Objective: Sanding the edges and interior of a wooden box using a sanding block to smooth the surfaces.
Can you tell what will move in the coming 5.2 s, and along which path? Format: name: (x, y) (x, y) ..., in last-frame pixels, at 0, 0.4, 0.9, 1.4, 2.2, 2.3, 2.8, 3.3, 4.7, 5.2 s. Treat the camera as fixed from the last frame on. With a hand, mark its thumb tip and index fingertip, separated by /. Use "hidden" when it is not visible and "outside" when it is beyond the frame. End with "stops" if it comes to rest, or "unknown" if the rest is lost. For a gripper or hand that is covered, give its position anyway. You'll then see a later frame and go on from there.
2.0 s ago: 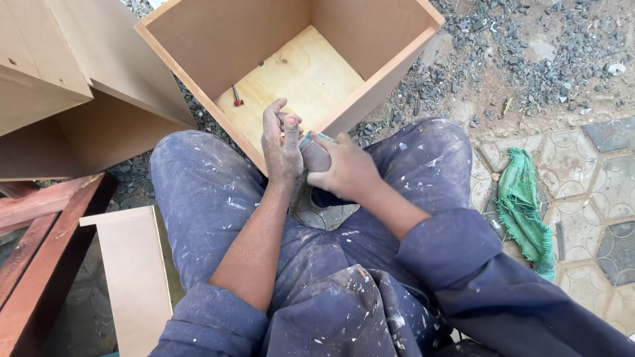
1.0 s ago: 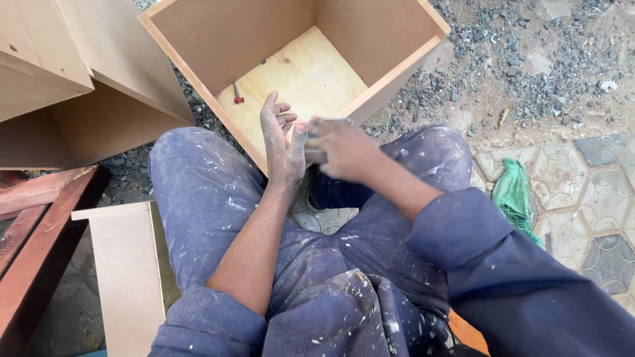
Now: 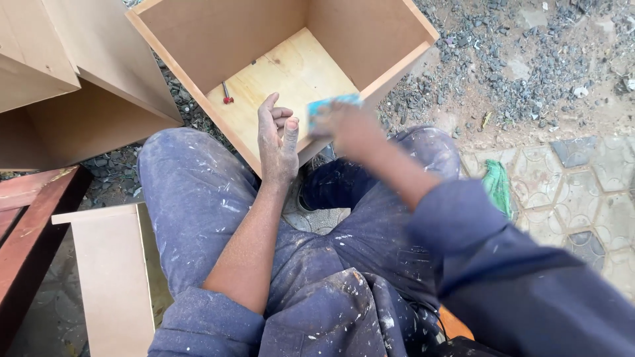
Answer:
open wooden box: (283, 65) (280, 63) (285, 65) (294, 65) (291, 65) (290, 66) (295, 65) (301, 71) (296, 71) (296, 71)
blue-backed sandpaper block: (330, 113) (377, 91) (383, 89) (392, 88) (392, 88) (389, 90) (362, 97) (346, 122) (353, 118) (367, 109)
left hand: (290, 120)/(276, 95) (293, 118)/(278, 95) (288, 115)/(285, 97) (253, 106)/(275, 94) (331, 176)/(314, 140) (330, 160)/(311, 141) (265, 125)/(281, 130) (236, 121)/(247, 121) (349, 206)/(336, 175) (337, 206)/(329, 181)
right hand: (340, 133)/(313, 126) (371, 112)/(367, 95) (380, 111)/(366, 93) (390, 108)/(376, 98) (380, 116)/(384, 99) (377, 118)/(381, 99) (358, 126)/(364, 90) (345, 145)/(329, 129) (359, 150)/(351, 115) (367, 142)/(361, 108)

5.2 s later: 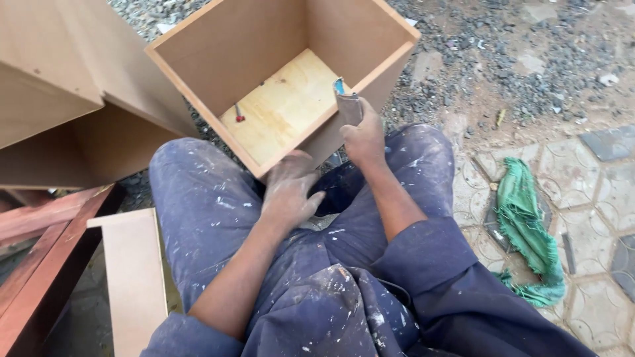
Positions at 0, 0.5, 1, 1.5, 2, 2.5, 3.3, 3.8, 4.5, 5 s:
blue-backed sandpaper block: (347, 103) (355, 107) (360, 101) (383, 94) (364, 97) (373, 93) (347, 95) (308, 124) (303, 132) (280, 124)
left hand: (326, 197)/(319, 174) (313, 202)/(272, 176) (323, 188)/(297, 157) (352, 181)/(345, 166) (324, 182)/(302, 150) (351, 164)/(358, 150) (335, 160)/(323, 119) (284, 163)/(283, 161) (272, 174)/(275, 169) (245, 166)/(254, 152)
right hand: (350, 134)/(342, 103) (349, 137)/(348, 117) (344, 131)/(352, 111) (363, 120)/(377, 96) (353, 130)/(358, 109) (365, 122)/(368, 100) (344, 127)/(348, 111) (317, 153)/(316, 128) (317, 156)/(316, 138) (295, 145)/(297, 131)

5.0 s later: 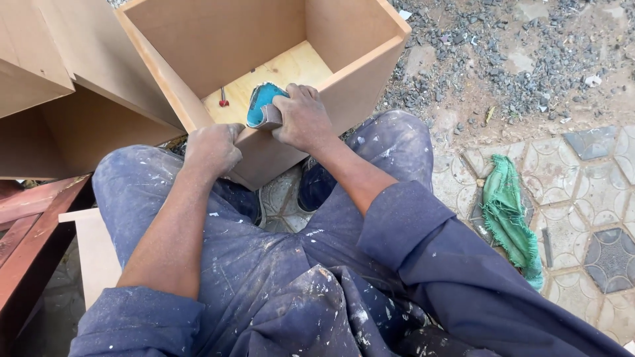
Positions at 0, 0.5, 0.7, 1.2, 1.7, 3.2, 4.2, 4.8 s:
open wooden box: (266, 69) (254, 57) (253, 61) (251, 64) (250, 62) (240, 60) (244, 60) (245, 55)
blue-backed sandpaper block: (265, 107) (263, 100) (280, 95) (277, 100) (344, 90) (268, 128) (262, 133) (278, 122)
left hand: (228, 151)/(238, 137) (208, 145)/(221, 136) (210, 142)/(221, 133) (242, 138)/(240, 127) (244, 135)/(242, 130) (232, 143)/(232, 138) (228, 123)/(232, 130) (233, 128)/(231, 132)
right hand: (281, 129)/(282, 115) (270, 131)/(279, 113) (286, 126)/(295, 110) (286, 132)/(293, 113) (329, 117)/(356, 76) (262, 154)/(276, 131) (256, 162)/(267, 123) (272, 151)/(286, 117)

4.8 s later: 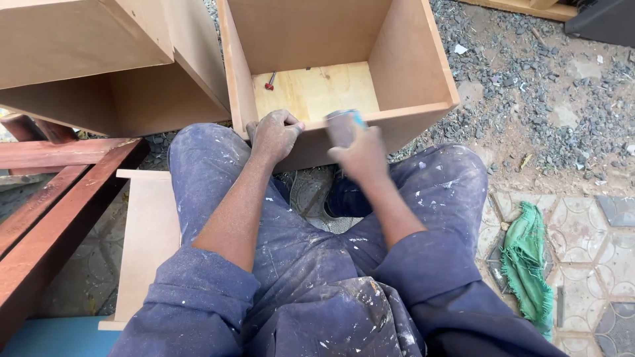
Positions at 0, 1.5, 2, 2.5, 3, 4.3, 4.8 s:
open wooden box: (329, 61) (324, 62) (316, 66) (317, 71) (319, 76) (318, 66) (316, 71)
blue-backed sandpaper block: (344, 129) (343, 128) (345, 130) (331, 132) (330, 136) (357, 126) (374, 125)
left hand: (303, 127)/(298, 130) (306, 137)/(299, 130) (311, 134)/(304, 129) (298, 121)/(300, 126) (296, 118)/(295, 127) (302, 114)/(304, 120) (328, 168)/(321, 139)
right hand: (334, 155)/(351, 126) (333, 156)/(351, 121) (335, 158)/(354, 120) (324, 161)/(339, 125) (325, 164)/(338, 132) (341, 154)/(364, 125) (357, 150)/(382, 126)

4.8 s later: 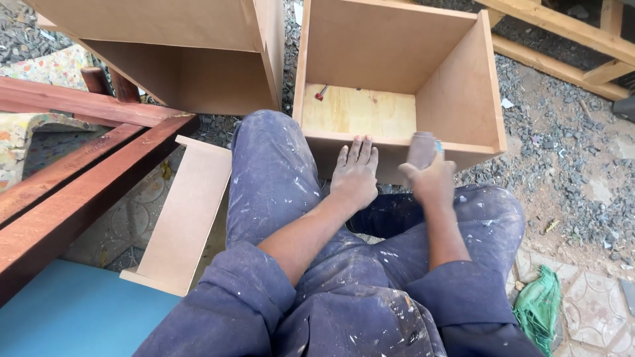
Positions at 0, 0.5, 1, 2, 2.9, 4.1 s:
blue-backed sandpaper block: (424, 152) (374, 140) (389, 143) (439, 141) (416, 146) (418, 139)
left hand: (372, 179)/(372, 151) (364, 126)/(352, 111) (363, 120)/(358, 114) (367, 142)/(374, 128) (372, 140)/(368, 134) (368, 136)/(374, 130)
right hand: (402, 170)/(430, 155) (354, 154)/(373, 132) (370, 162)/(396, 146) (418, 159)/(440, 150) (399, 166)/(418, 161) (397, 159)/(418, 152)

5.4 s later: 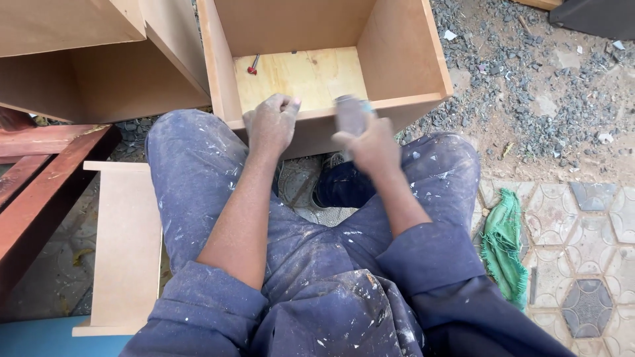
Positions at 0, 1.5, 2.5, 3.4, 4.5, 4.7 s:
blue-backed sandpaper block: (352, 115) (311, 133) (313, 128) (365, 110) (349, 115) (320, 127)
left hand: (301, 101)/(297, 109) (292, 81)/(296, 104) (290, 78)/(296, 103) stops
right hand: (340, 140)/(359, 117) (298, 160)/(316, 118) (300, 156)/(322, 117) (347, 131)/(372, 111) (329, 136)/(352, 112) (307, 152)/(327, 121)

